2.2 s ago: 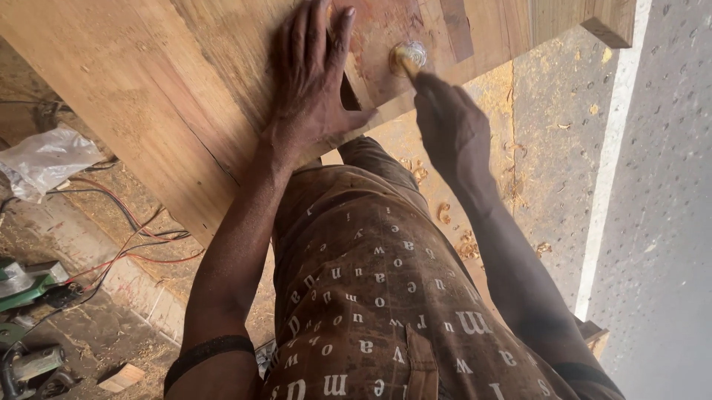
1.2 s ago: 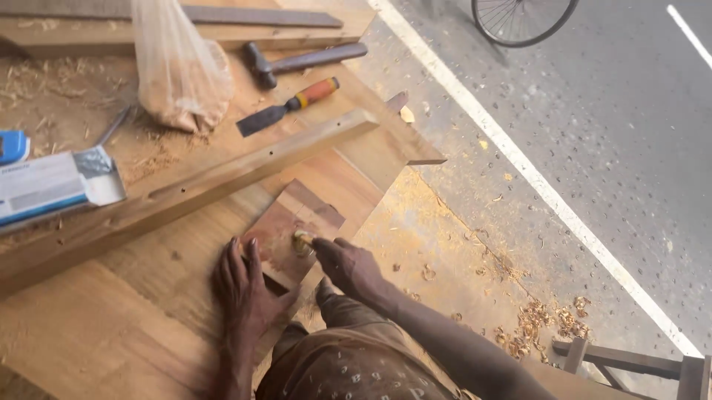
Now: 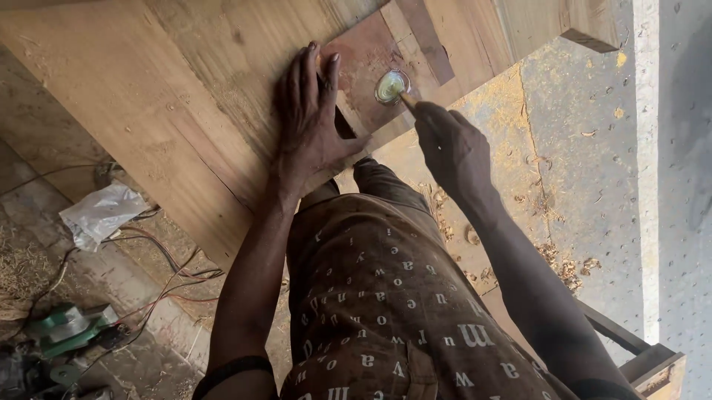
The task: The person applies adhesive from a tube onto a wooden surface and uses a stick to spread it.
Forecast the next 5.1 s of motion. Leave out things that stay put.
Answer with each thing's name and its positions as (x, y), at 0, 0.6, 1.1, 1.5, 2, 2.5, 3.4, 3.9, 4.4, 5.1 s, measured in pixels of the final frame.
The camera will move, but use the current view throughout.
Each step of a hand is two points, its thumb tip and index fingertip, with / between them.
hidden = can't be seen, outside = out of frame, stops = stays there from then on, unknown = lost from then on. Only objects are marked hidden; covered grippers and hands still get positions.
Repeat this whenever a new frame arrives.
flat wooden mixing stick: (411, 104) (410, 83) (425, 98) (404, 105) (397, 117) (392, 112) (412, 89) (410, 87) (406, 116) (414, 92)
right hand: (412, 125)/(413, 107) (419, 113)/(419, 94) (437, 118)/(436, 101) (416, 118)/(411, 106) (408, 126)/(406, 111) (407, 122)/(405, 106) (415, 112)/(415, 98) (414, 115)/(414, 99) (414, 125)/(417, 113) (413, 120)/(414, 100)

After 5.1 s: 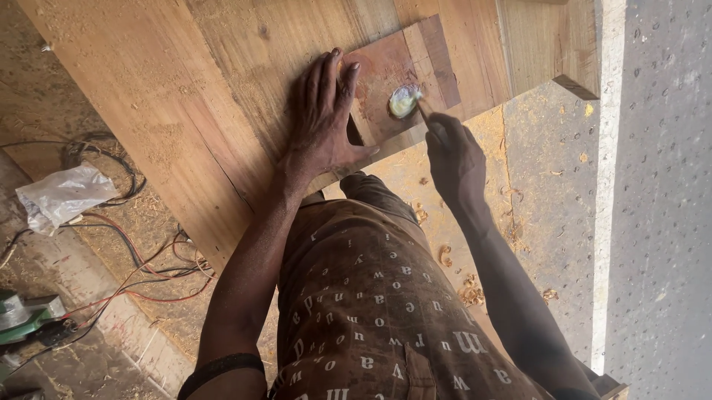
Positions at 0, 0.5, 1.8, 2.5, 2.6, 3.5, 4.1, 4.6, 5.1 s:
flat wooden mixing stick: (426, 113) (434, 116) (409, 124) (395, 145) (405, 119) (389, 145) (391, 149) (402, 133) (400, 127)
left hand: (380, 153)/(349, 64) (380, 159)/(352, 68) (364, 169)/(331, 80) (366, 169)/(332, 81) (364, 169)/(331, 81) (366, 166)/(332, 80) (360, 165)/(333, 81) (367, 168)/(334, 83) (368, 162)/(330, 78)
right hand: (421, 139)/(424, 121) (426, 144)/(428, 126) (411, 153)/(410, 136) (403, 159)/(402, 141) (410, 147)/(410, 131) (401, 157)/(400, 140) (402, 155)/(403, 143) (404, 151)/(406, 133) (409, 146)/(409, 129)

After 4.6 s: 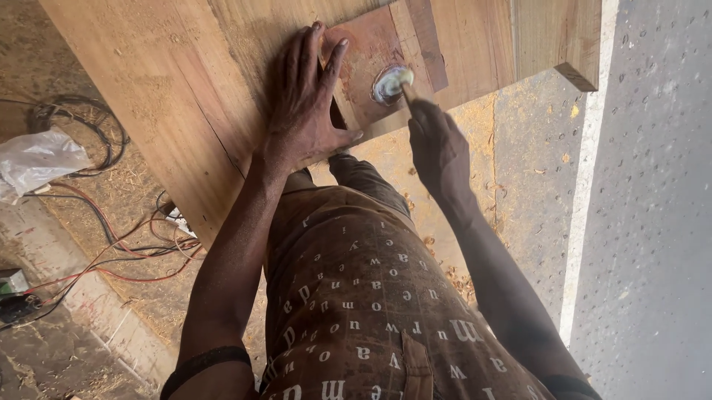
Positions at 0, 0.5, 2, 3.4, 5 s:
flat wooden mixing stick: (411, 98) (411, 92) (394, 78) (415, 78) (415, 78)
left hand: (366, 140)/(339, 42) (367, 134)/(336, 35) (338, 138)/(312, 34) outside outside
right hand: (406, 123)/(410, 104) (412, 118)/(413, 100) (419, 90)/(402, 68) outside outside

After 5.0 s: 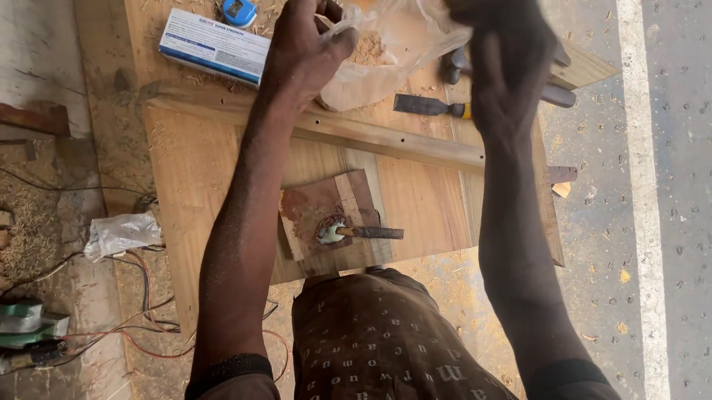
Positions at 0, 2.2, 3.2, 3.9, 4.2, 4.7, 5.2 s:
clear plastic bag of sawdust: (384, 50) hidden (380, 113) hidden hidden hidden hidden
left hand: (354, 23)/(336, 6) (266, 175)/(269, 166) (257, 173)/(249, 162) (266, 202)/(259, 188) (263, 202)/(254, 187) (296, 252)/(260, 211) (329, 261)/(285, 202)
right hand: (479, 39)/(465, 12) (332, 227)/(323, 225) (335, 223)/(332, 223) unknown

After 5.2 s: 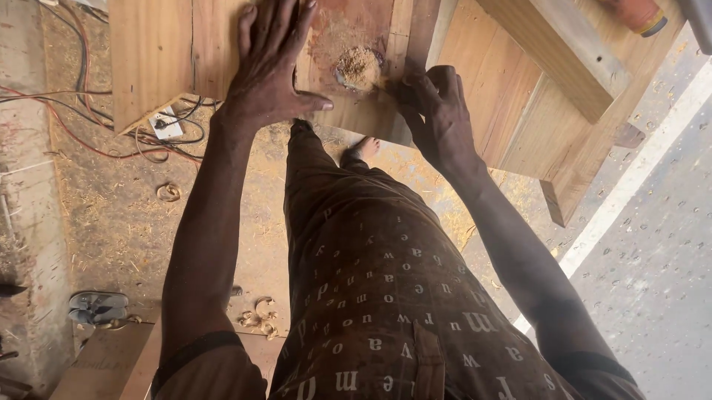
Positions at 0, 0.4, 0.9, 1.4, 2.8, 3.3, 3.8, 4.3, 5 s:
flat wooden mixing stick: (398, 89) (388, 81) (357, 82) (365, 79) (362, 66) (353, 94) (366, 85) (380, 87) (366, 94)
left hand: (328, 116)/(305, 1) (332, 108)/(302, 1) (333, 102)/(292, 5) (332, 102)/(292, 3) (335, 98)/outside (331, 99)/outside (332, 100)/(296, 2) (333, 99)/(290, 2) (332, 101)/(290, 3)
right hand: (401, 106)/(406, 78) (404, 97)/(394, 79) (374, 114)/(359, 84) (372, 106)/(370, 76) (372, 103)/(364, 68) (366, 119)/(361, 92) (377, 111)/(375, 87) (389, 112)/(383, 91) (377, 117)/(374, 95)

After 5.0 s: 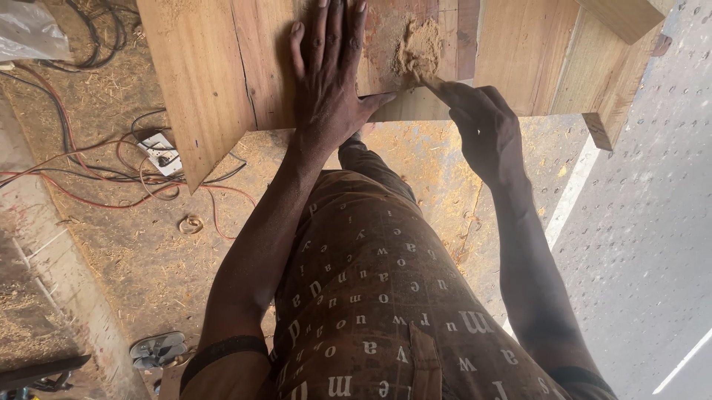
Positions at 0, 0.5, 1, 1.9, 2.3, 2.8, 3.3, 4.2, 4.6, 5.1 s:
flat wooden mixing stick: (436, 86) (436, 62) (429, 84) (427, 86) (428, 89) (438, 73) (445, 36) (417, 84) (425, 79) (452, 67)
right hand: (453, 105)/(448, 85) (444, 84)/(445, 60) (443, 103)/(434, 80) (430, 103)/(434, 79) (441, 112)/(432, 85) (447, 98)/(437, 75) (455, 72)/(457, 48) (431, 111)/(422, 86) (442, 99)/(432, 77) (458, 91)/(449, 72)

